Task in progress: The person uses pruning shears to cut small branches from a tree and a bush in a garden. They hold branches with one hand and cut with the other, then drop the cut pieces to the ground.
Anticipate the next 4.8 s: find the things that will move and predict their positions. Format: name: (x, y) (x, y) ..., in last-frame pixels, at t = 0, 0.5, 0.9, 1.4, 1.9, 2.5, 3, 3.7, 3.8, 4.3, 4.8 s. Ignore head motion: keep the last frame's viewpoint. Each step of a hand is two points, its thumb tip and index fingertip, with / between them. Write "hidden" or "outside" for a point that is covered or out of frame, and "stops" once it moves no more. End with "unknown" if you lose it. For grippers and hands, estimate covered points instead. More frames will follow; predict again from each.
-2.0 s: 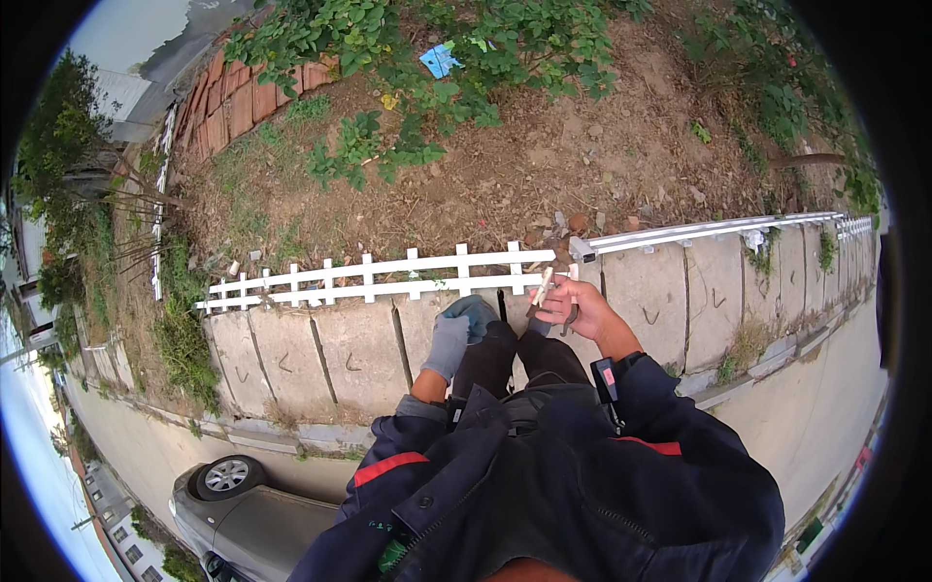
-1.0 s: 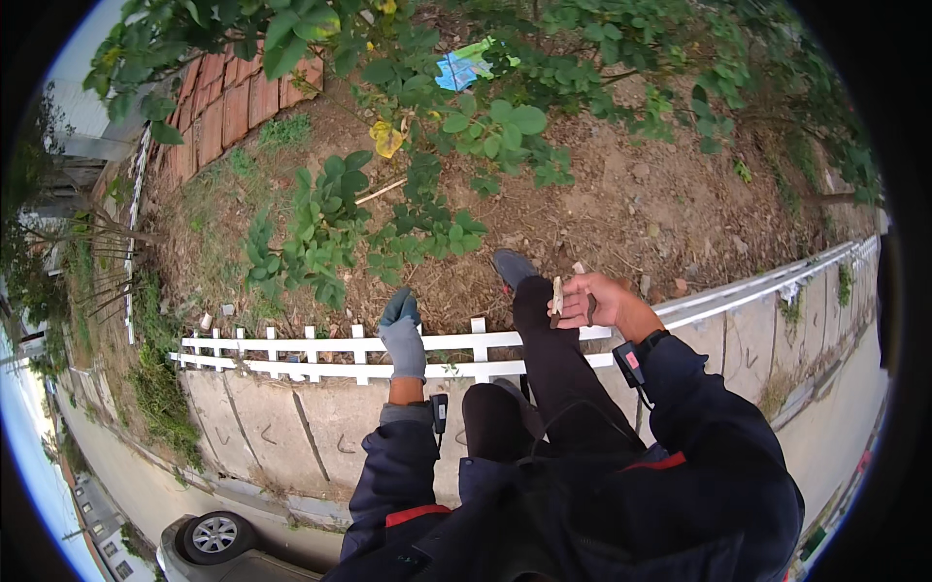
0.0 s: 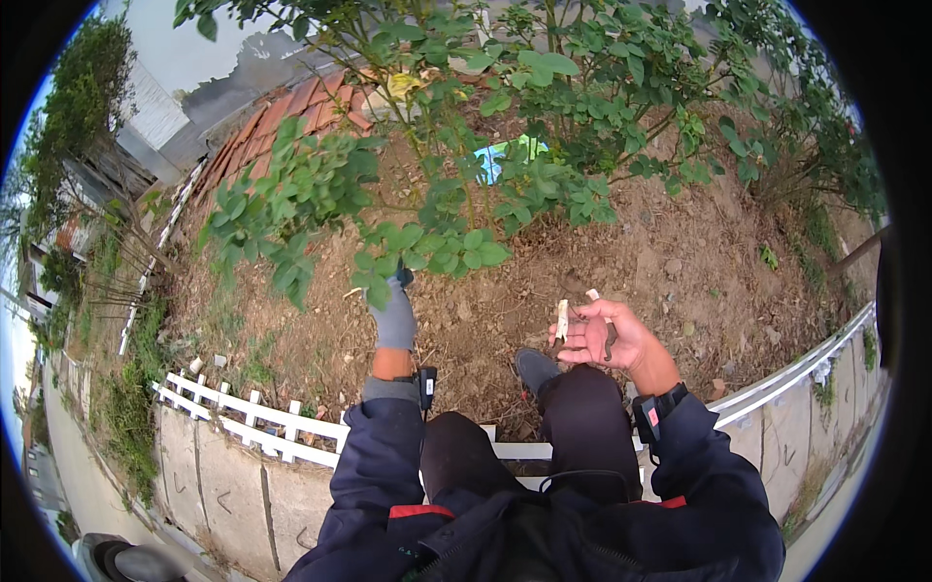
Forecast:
pruning shears with white-wrapped handles: (577, 307) (576, 316) (580, 313) (568, 308) (514, 305) (480, 284) (469, 270) (458, 263) (458, 265) (481, 301) (511, 288)
leafy green rose branch: (328, 182) (328, 182) (328, 182) (333, 252) (328, 271) (313, 264) (316, 223) hidden hidden hidden (334, 201)
left hand: (392, 274)/(392, 264) (385, 230)/(385, 212) (397, 218)/(396, 206) (327, 252)/(332, 241) (328, 269)/(319, 256) (291, 250)/(296, 245) (298, 205)/(304, 199) (313, 163)/(324, 156) (314, 159)/(325, 154) (322, 172)/(327, 171) (336, 205)/(338, 199)
right hand: (585, 307)/(566, 312) (585, 320)/(558, 321) (595, 323)/(557, 316) (581, 316)/(549, 316) (513, 314)/(508, 312) (478, 287)/(474, 287) (468, 275)/(463, 274) (458, 272)/(449, 261) (459, 273)/(450, 267) (482, 305)/(476, 307) (512, 303)/(522, 307)

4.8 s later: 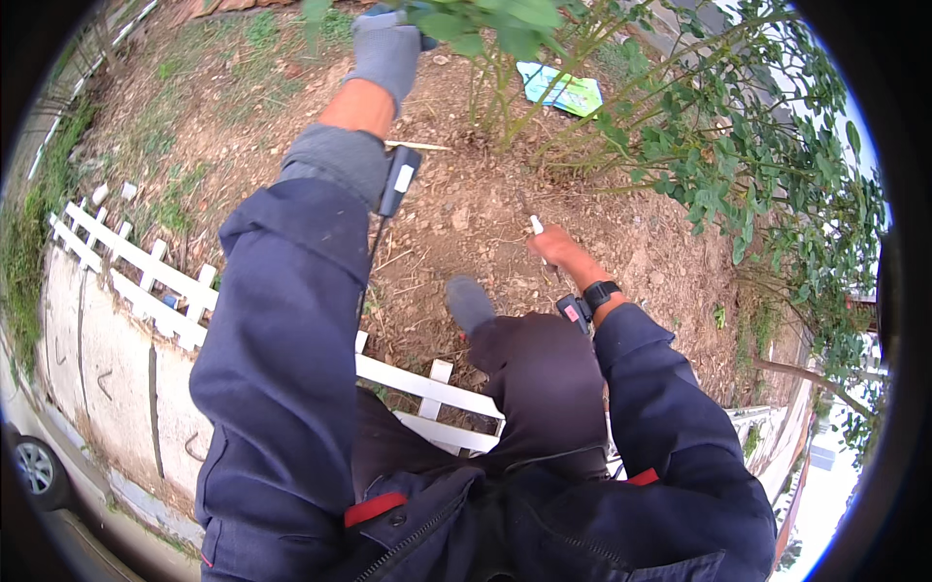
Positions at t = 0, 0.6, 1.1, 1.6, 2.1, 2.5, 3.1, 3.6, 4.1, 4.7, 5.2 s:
pruning shears with white-wrapped handles: (534, 224) (502, 183) (499, 180) (472, 205) (538, 285) (525, 277) (471, 222) (389, 150) (451, 167) (478, 180) (482, 180)
leafy green rose branch: (415, 17) (368, 40) (370, 43) (404, 29) (442, 17) (440, 28) outside outside outside (534, 10) (540, 12)
left hand: (411, 25)/(417, 19) (347, 7)/outside (363, 2)/outside outside outside outside outside outside outside outside outside
right hand: (529, 242)/(535, 250) (501, 191)/(485, 181) (497, 188)/(483, 180) (471, 210)/(466, 212) (534, 292)/(531, 293) (521, 299)/(523, 303) (470, 198)/(469, 212) (410, 115)/(404, 132) (437, 160)/(436, 171) (454, 189)/(459, 189) (463, 184)/(467, 190)

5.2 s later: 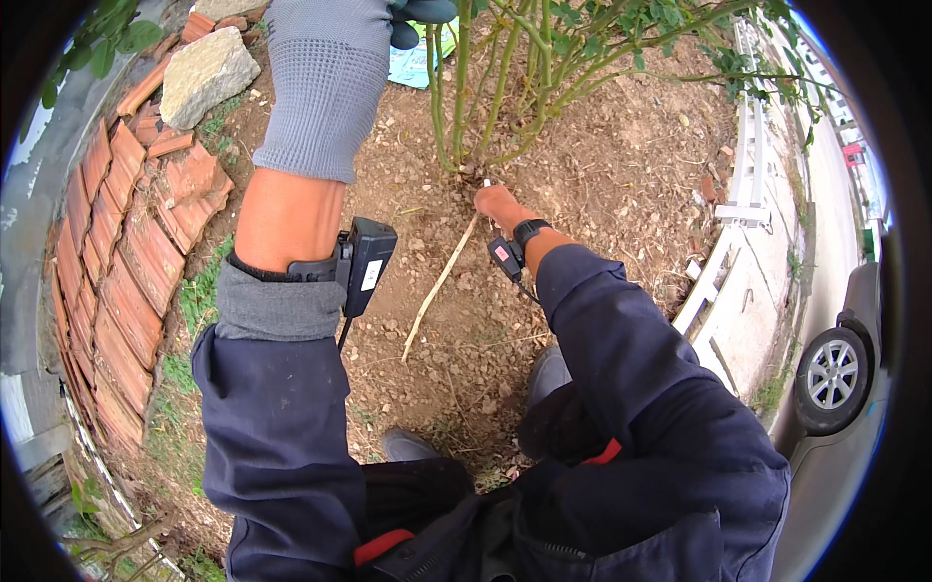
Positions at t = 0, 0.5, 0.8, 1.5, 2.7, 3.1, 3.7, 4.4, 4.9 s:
pruning shears with white-wrapped handles: (486, 186) (487, 188) (488, 192) (490, 194) (492, 161) (499, 144) (505, 163) (574, 199) (529, 223)
leafy green rose branch: (502, 17) (506, 13) (512, 16) (526, 12) outside (435, 12) outside (515, 35) (529, 54)
left hand: outside outside outside outside (465, 2)/(470, 11) (467, 24)/(467, 32) (457, 2)/(463, 20) outside/(487, 49) outside/(501, 17)
right hand: (483, 207)/(491, 207) (483, 207)/(486, 211) (487, 202)/(492, 209) (475, 217)/(485, 215) (450, 177)/(445, 179) (455, 171)/(445, 172) (472, 211)/(462, 195) (547, 236)/(542, 231) (531, 239)/(516, 223)

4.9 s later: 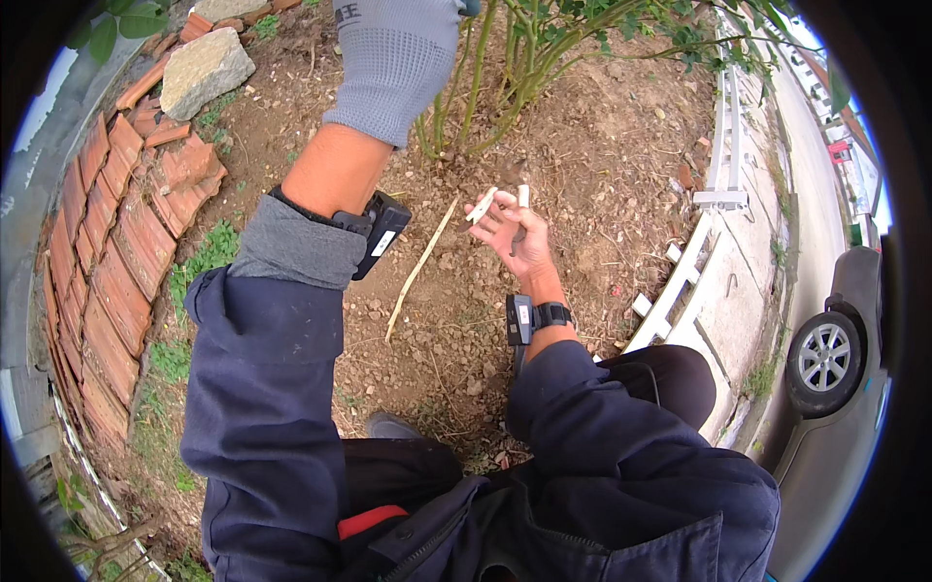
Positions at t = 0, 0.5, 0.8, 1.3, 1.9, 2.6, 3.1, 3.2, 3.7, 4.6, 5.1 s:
pruning shears with white-wrapped handles: (505, 196) (479, 185) (479, 202) (378, 345) (351, 422) (421, 233) (470, 205) (473, 196) (474, 191) (479, 179) (471, 176)
leafy green rose branch: (484, 17) (477, 14) (468, 25) (459, 48) (460, 75) (465, 93) (468, 106) (473, 88) (469, 53) (457, 23) (459, 20)
right hand: (507, 211)/(493, 197) (463, 200)/(473, 207) (467, 217)/(475, 220) (391, 350)/(389, 358) (371, 424)/(355, 435) (447, 252)/(403, 232) (471, 204)/(466, 207) (472, 196)/(466, 198) (464, 204)/(471, 207) (477, 205)/(480, 205) (465, 198)/(468, 199)

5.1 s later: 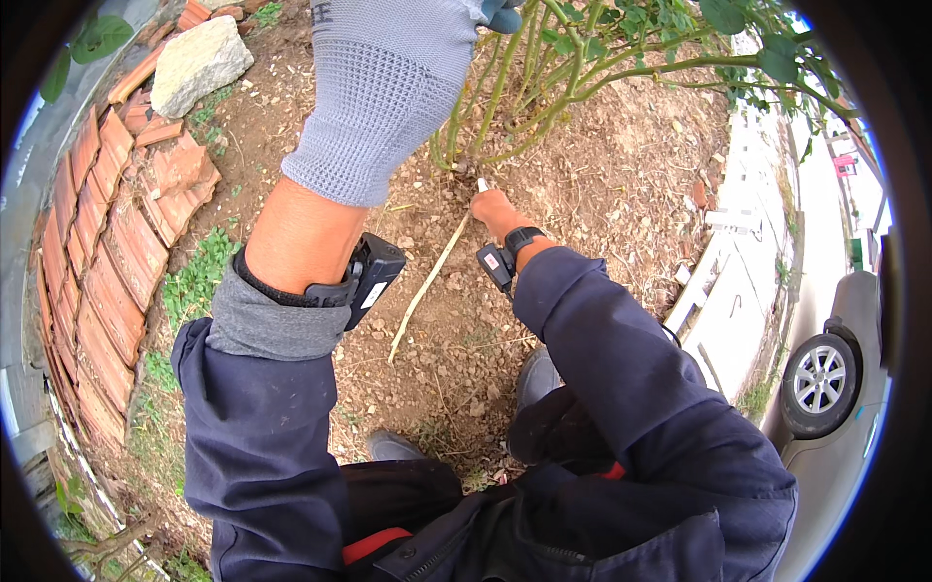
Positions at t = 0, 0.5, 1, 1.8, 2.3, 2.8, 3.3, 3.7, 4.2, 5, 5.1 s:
pruning shears with white-wrapped handles: (482, 185) (476, 181) (479, 179) (482, 182) (481, 184) (482, 184) (497, 199) (490, 207) (488, 207) (487, 198) (490, 190)
leafy green rose branch: (513, 41) (513, 48) (500, 52) (538, 67) (533, 94) (421, 5) outside outside outside outside outside
right hand: (474, 208)/(477, 209) (473, 202)/(475, 203) (480, 199)/(483, 204) (481, 193)/(490, 202) (480, 201)/(487, 206) (481, 202)/(485, 208) (501, 215)/(502, 217) (488, 209)/(488, 207) (487, 216)/(488, 218) (495, 201)/(492, 205) (497, 189)/(495, 196)

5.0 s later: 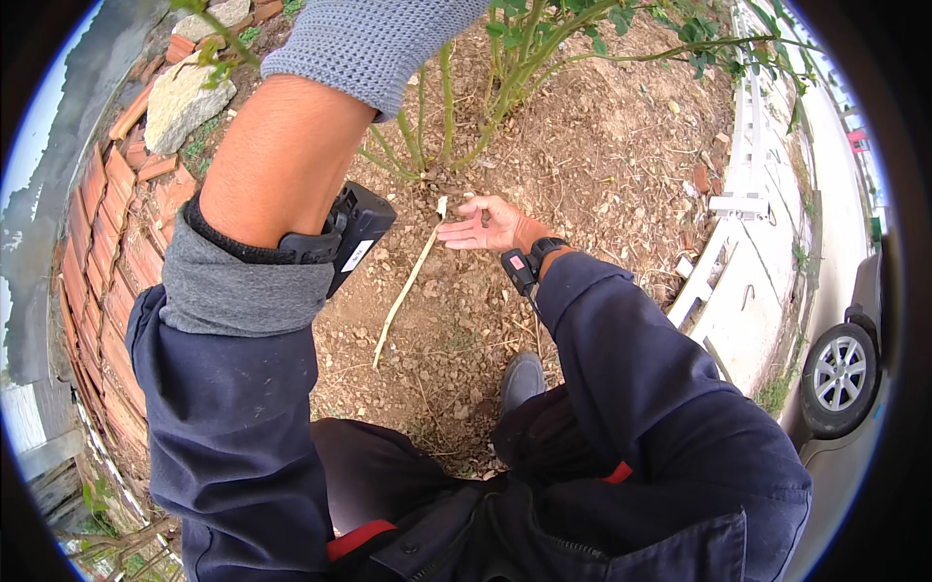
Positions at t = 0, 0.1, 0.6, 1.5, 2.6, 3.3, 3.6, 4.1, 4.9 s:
pruning shears with white-wrapped handles: (454, 205) (457, 197) (454, 214) (465, 209) (452, 199) (454, 195) (449, 188) (454, 185) (461, 187)
leafy green rose branch: (233, 41) (234, 49) (233, 55) (240, 51) (245, 50) (241, 50) (244, 49) (249, 58) (252, 64)
right hand: (462, 207)/(460, 212) (463, 196)/(462, 202) (438, 216)/(445, 232) (457, 226)/(458, 229) (450, 214)/(461, 219) (456, 211)/(466, 213) (444, 214)/(450, 213) (449, 212)/(457, 209) (467, 199)/(476, 202)

